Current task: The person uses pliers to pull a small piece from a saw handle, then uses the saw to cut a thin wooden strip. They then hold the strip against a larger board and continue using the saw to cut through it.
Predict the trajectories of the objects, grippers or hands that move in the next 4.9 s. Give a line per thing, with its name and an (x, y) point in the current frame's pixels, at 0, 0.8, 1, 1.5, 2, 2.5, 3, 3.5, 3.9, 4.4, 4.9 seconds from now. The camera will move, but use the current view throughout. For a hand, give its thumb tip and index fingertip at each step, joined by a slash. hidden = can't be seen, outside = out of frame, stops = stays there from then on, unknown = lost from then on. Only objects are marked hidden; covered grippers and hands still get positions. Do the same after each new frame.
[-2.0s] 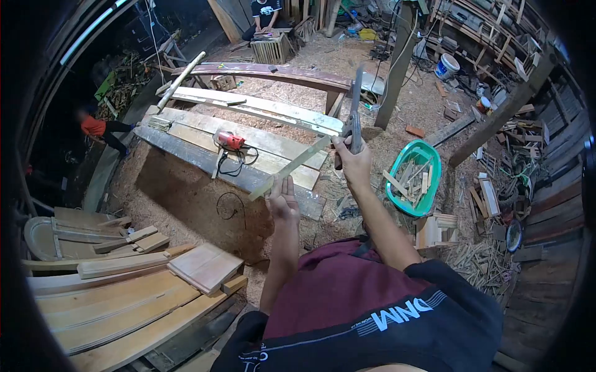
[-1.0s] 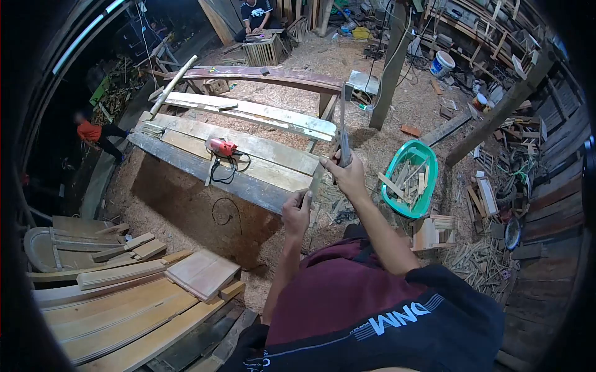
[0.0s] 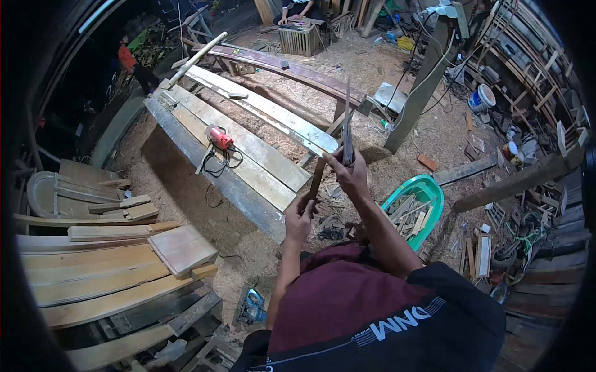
hand saw: (347, 126) (337, 195) (341, 190) (322, 181) (315, 185) (313, 183) (310, 185) stops
thin wooden strip: (316, 180) (301, 207) (303, 194) (295, 173) stops
left hand: (313, 198)/(314, 191) (307, 214)/(296, 205) (307, 202)/(299, 195) (297, 179)/(293, 171) stops
right hand: (326, 156)/(336, 158) (342, 206)/(346, 218) (345, 203)/(344, 215) (324, 193)/(326, 203) (319, 199)/(320, 209) (317, 195)/(318, 204) (315, 197)/(317, 206) (313, 197)/(316, 206) stops

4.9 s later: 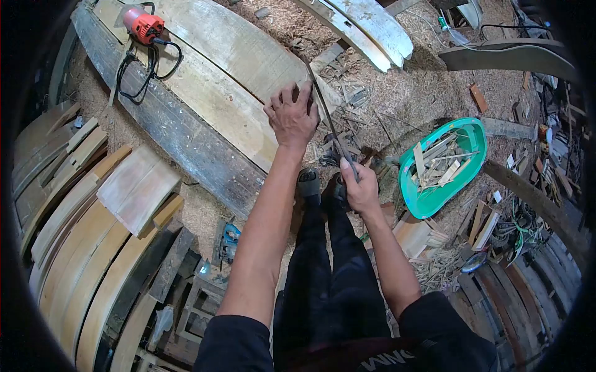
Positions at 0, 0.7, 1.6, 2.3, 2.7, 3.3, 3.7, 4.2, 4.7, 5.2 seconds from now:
hand saw: (332, 128) (327, 124) (326, 113) (328, 114) (334, 127) (349, 112) (354, 134) (342, 133) (334, 132) (333, 126)
thin wooden strip: (309, 96) (307, 97) (307, 95) (307, 96) (307, 96) (308, 99) (321, 101) (318, 104) (315, 105) (321, 100)
left hand: (313, 103)/(307, 81) (310, 104)/(305, 85) (312, 104)/(304, 86) (310, 102)/(304, 83) (308, 101)/(303, 83) (311, 101)/(305, 85) (324, 105)/(321, 92) (321, 103)/(316, 95) (319, 101)/(315, 94) (315, 94)/(292, 74)
right hand: (343, 162)/(346, 181) (339, 154)/(343, 172) (340, 147)/(342, 166) (340, 148)/(345, 164) (343, 159)/(347, 176) (357, 154)/(353, 170) (347, 174)/(353, 177) (341, 175)/(343, 178) (337, 174)/(340, 181) (338, 166)/(338, 172)

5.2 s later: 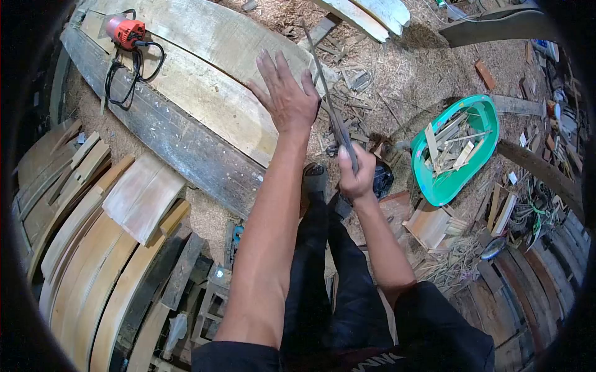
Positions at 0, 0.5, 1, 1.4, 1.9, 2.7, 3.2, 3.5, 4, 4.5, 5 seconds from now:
hand saw: (331, 105) (335, 113) (331, 103) (338, 121) (325, 86) (330, 102) (329, 99) (335, 111) (330, 91) (332, 105) (335, 113)
right hand: (340, 150)/(342, 158) (347, 164)/(347, 170) (340, 149)/(342, 159) (347, 171)/(345, 172) (338, 131)/(336, 138) (340, 152)/(340, 159) (341, 146)/(341, 155) (347, 166)/(346, 173) (341, 134)/(343, 145) (343, 152)/(343, 161) (345, 166)/(347, 175)

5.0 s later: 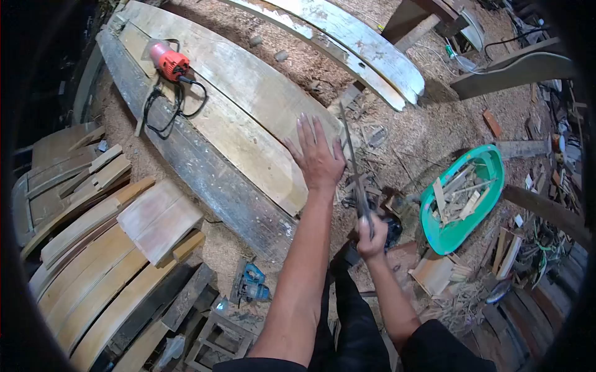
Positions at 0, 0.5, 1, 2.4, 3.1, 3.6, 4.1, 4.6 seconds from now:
hand saw: (356, 175) (355, 173) (355, 175) (357, 184) (360, 179) (352, 154) (360, 151) (358, 185)
right hand: (362, 220)/(362, 228) (363, 216)/(361, 224) (359, 214)/(359, 218) (361, 224)/(360, 228) (367, 217)/(362, 220) (360, 193)/(358, 201) (373, 196)/(369, 210) (363, 234)/(366, 241)

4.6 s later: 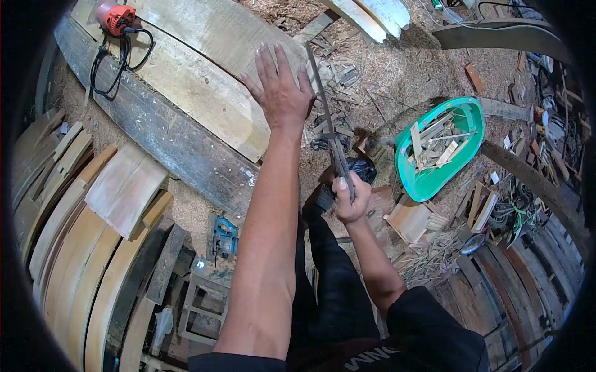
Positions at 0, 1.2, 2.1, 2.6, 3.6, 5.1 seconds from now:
hand saw: (330, 123) (328, 112) (322, 89) (335, 124) (329, 92) (323, 129)
thin wooden strip: (312, 75) hidden (311, 75) (311, 77) (314, 77) (309, 90)
right hand: (338, 180)/(341, 188) (335, 161)/(334, 165) (331, 136)/(332, 144) (344, 174)/(345, 181) (337, 135)/(335, 146) (325, 175)/(321, 182)

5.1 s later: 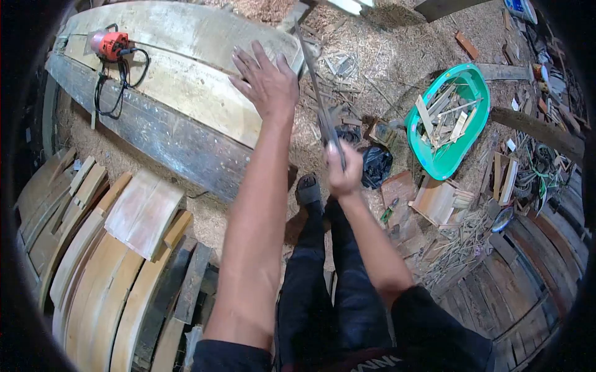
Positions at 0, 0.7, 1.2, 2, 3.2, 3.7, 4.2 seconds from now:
hand saw: (319, 100) (321, 104) (320, 105) (312, 70) (312, 56) (308, 47) (326, 48)
thin wooden strip: (299, 70) (298, 64) (297, 60) (301, 66) (301, 50) stops
left hand: (281, 56)/(252, 42) (277, 54)/(251, 38) (277, 51)/(249, 36) (279, 52)/(252, 37) (278, 39)/(248, 29) stops
right hand: (330, 145)/(329, 156) (332, 146)/(331, 156) (333, 148)/(335, 158) (326, 106)/(326, 120) (327, 90)/(328, 102) (328, 86)/(331, 101) (351, 94)/(352, 116)

